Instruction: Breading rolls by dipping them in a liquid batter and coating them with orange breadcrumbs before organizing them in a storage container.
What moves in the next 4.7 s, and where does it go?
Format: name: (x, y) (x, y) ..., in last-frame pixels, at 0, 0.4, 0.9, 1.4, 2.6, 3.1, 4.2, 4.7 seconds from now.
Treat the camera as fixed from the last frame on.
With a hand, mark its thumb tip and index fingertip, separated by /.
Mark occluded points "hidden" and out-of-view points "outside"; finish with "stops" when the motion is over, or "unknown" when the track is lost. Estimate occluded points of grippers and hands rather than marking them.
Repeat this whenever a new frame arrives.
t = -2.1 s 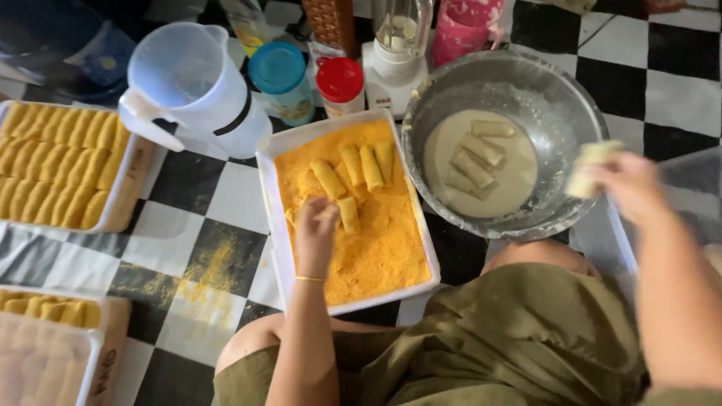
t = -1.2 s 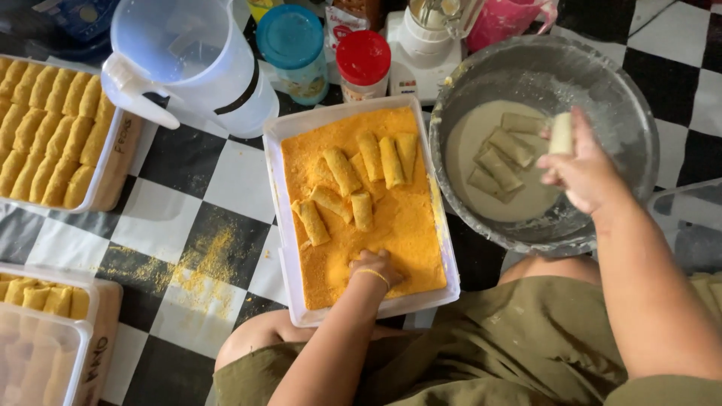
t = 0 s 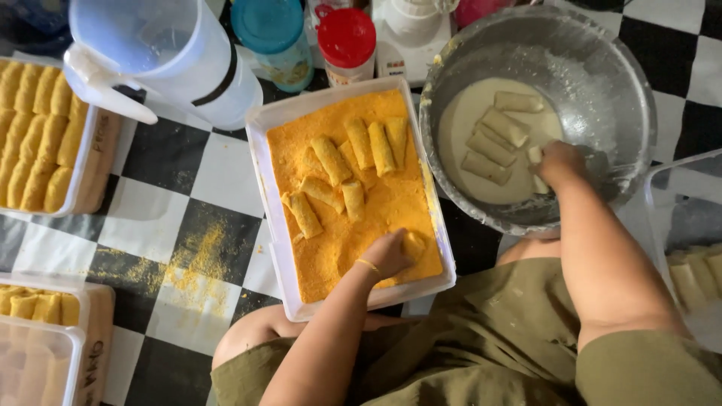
filled roll: (413, 245) (316, 207) stops
filled roll: (538, 169) (543, 120) (403, 237) hidden (326, 127) stops
filled roll: hidden hidden hidden (505, 129) (401, 234) (409, 232) (344, 157) (344, 157)
filled roll: (518, 103) (518, 103) (518, 103) (518, 103) (518, 103) (509, 106) (397, 239) (400, 254)
left hand: (410, 260)/(402, 244) (404, 247)/(390, 224) (407, 257)/(393, 233) (416, 224)/(415, 224) (399, 209)/(394, 226) (406, 217)/(405, 207) (400, 253)/(386, 235) (401, 224)/(395, 220)
right hand: (528, 166)/(545, 161) (526, 139)/(548, 95) (479, 131)/(479, 120) (510, 145)/(512, 122) (434, 180)/(428, 175) (518, 119)/(521, 102) (442, 183)/(444, 177) (479, 158)/(477, 163)

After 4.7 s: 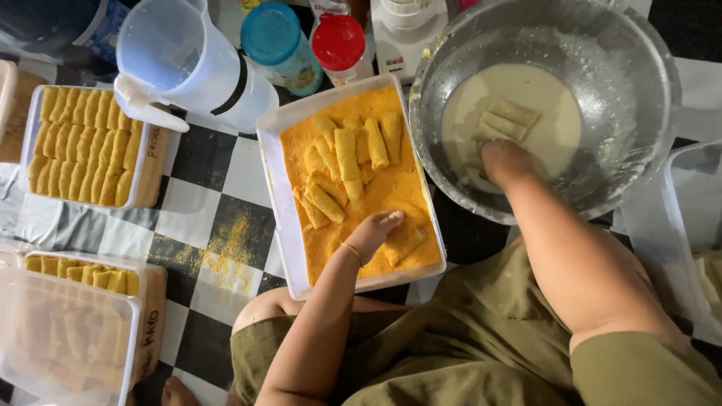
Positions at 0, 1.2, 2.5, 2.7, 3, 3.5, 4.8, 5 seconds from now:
filled roll: (406, 245) (356, 222) (356, 222) (356, 222) (356, 222) (356, 222) hidden hidden
filled roll: (489, 149) (411, 232) (323, 244) stops
filled roll: (496, 134) (493, 129) (469, 132) (411, 235) (408, 220) (412, 218) (335, 196) (335, 196)
filled roll: hidden hidden hidden (509, 130) (496, 124) (495, 132) (396, 211) (403, 237)
left hand: (407, 216)/(404, 213) (412, 236)/(399, 223) (409, 239)/(408, 225) (404, 226)/(410, 222) (416, 236)/(399, 216) (412, 219)/(405, 204) (405, 227)/(390, 208) (401, 207)/(390, 200)
right hand: (487, 148)/(487, 154) (498, 134)/(498, 140) (471, 162)/(470, 126) (414, 220)/(408, 217) (485, 126)/(484, 118) (500, 134)/(506, 127) (496, 108)/(502, 107) (508, 120)/(513, 115)

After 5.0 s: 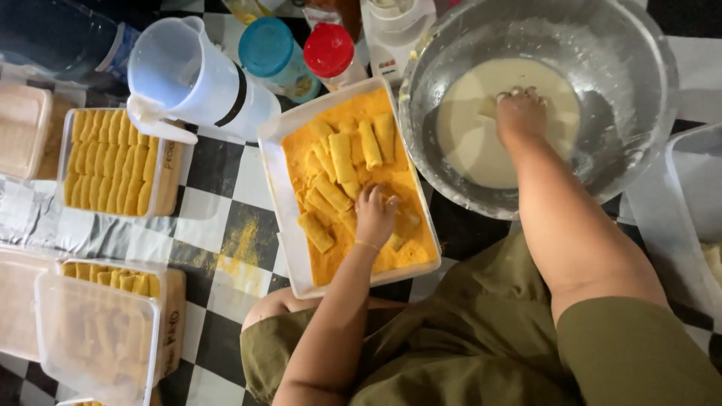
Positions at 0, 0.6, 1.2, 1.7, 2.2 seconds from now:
filled roll: (400, 230) (366, 179) (347, 110) stops
filled roll: (502, 107) (516, 92) (396, 214) (409, 191) (405, 225)
left hand: (400, 202)/(390, 195) (378, 189)/(364, 185) (400, 223)/(392, 216) (418, 194)/(407, 187) (420, 241)/(405, 208)
right hand: (505, 111)/(511, 105) (522, 84)/(514, 86) (413, 209)/(403, 201) (486, 129)/(486, 122) (504, 125)/(504, 121)

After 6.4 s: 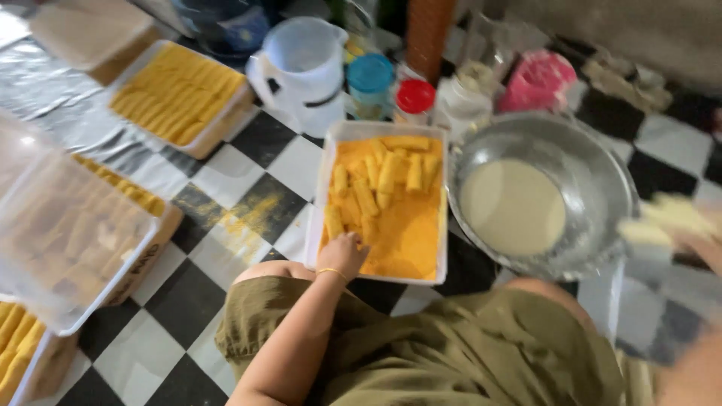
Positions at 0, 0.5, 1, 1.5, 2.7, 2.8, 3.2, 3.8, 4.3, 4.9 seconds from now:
bunch of pale rolls: (666, 220) (517, 199) (521, 205) (520, 211) hidden hidden hidden hidden hidden hidden
filled roll: hidden hidden hidden hidden (427, 243) (416, 259) (411, 245) (411, 256) (419, 233) (349, 223)
filled roll: hidden hidden hidden (521, 216) (521, 216) (521, 216) (514, 210) (517, 213) (538, 206) (452, 210)
left hand: (369, 248)/(359, 246) (371, 252)/(360, 255) (371, 253)/(360, 255) (372, 252)/(361, 254) (398, 251)/(403, 256) (402, 224)/(401, 246) (414, 259)/(403, 238) (421, 268)/(404, 252) (423, 241)/(416, 232) (401, 252)/(398, 251)
right hand: (666, 201)/(683, 179) (511, 207)/(527, 191) (528, 209)/(535, 206) (551, 222)/(552, 228) (431, 243)/(426, 232) (428, 236)/(424, 234) (514, 215)/(518, 214) (516, 217)/(518, 219) (532, 185)/(527, 197) (444, 208)/(437, 210)

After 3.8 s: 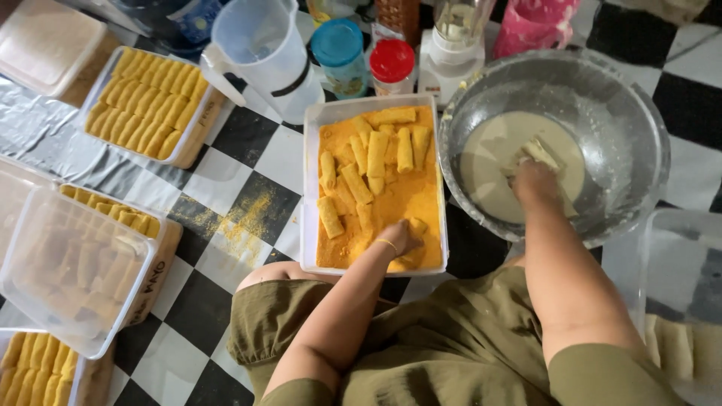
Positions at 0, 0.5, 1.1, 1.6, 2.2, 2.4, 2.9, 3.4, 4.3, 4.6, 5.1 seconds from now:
filled roll: (415, 230) (415, 209) (340, 209) stops
filled roll: (521, 173) (545, 161) (435, 189) (419, 220) (419, 235) (410, 211) (331, 152) stops
filled roll: (563, 201) (563, 201) (563, 201) (555, 195) (547, 189) (553, 196) (513, 155) (411, 227) (421, 214) (414, 243) (358, 183)
filled roll: hidden hidden hidden hidden hidden hidden hidden hidden (511, 170) (538, 156) (453, 166)
left hand: (425, 242)/(407, 227) (420, 218)/(413, 208) (405, 227)/(403, 225) (419, 234)/(408, 221) (428, 246)/(421, 242) (418, 214)/(401, 203) (424, 236)/(405, 221) (425, 240)/(410, 218) (424, 220)/(411, 213) (428, 249)/(417, 229) (387, 241)/(384, 231)
right hand: (522, 175)/(525, 176) (538, 136)/(533, 151) (429, 186)/(426, 187) (536, 160)/(542, 155) (537, 188)/(557, 181) (553, 181)/(564, 181) (500, 170)/(512, 133) (499, 149)/(506, 142) (509, 173)/(511, 167) (527, 137)/(527, 142) (451, 189)/(444, 182)

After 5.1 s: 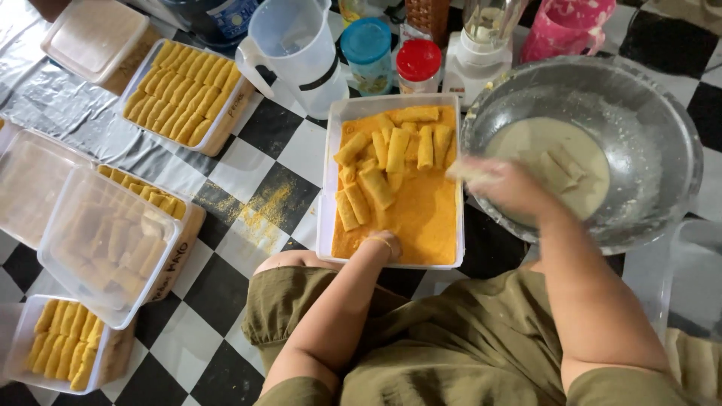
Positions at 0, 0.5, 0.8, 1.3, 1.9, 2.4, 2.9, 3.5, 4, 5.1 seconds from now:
filled roll: (470, 171) (431, 230) (422, 245) (431, 240) (407, 128) (407, 128) (407, 128) (407, 128) (407, 128) hidden
filled roll: (553, 171) (546, 159) (543, 177) (542, 162) (466, 187) (432, 219) (427, 248) (441, 125) stops
filled roll: (567, 164) (567, 164) (567, 164) (567, 164) (567, 164) (563, 161) (542, 171) (551, 172) (551, 169) (557, 172)
left hand: (399, 243)/(397, 233) (432, 245)/(423, 230) (430, 212)/(417, 211) (432, 240)/(423, 233) (424, 247)/(417, 238) (440, 223)/(428, 213) (437, 258)/(425, 232) (433, 206)/(427, 193) (407, 145)/(403, 139) (388, 125)/(376, 118)
right hand: (466, 194)/(460, 186) (532, 159)/(536, 154) (542, 181)/(548, 176) (545, 152)/(544, 151) (469, 195)/(464, 177) (551, 161)/(564, 162) (537, 178)/(548, 169) (548, 167)/(554, 167) (544, 172)/(553, 173) (553, 169)/(559, 168)

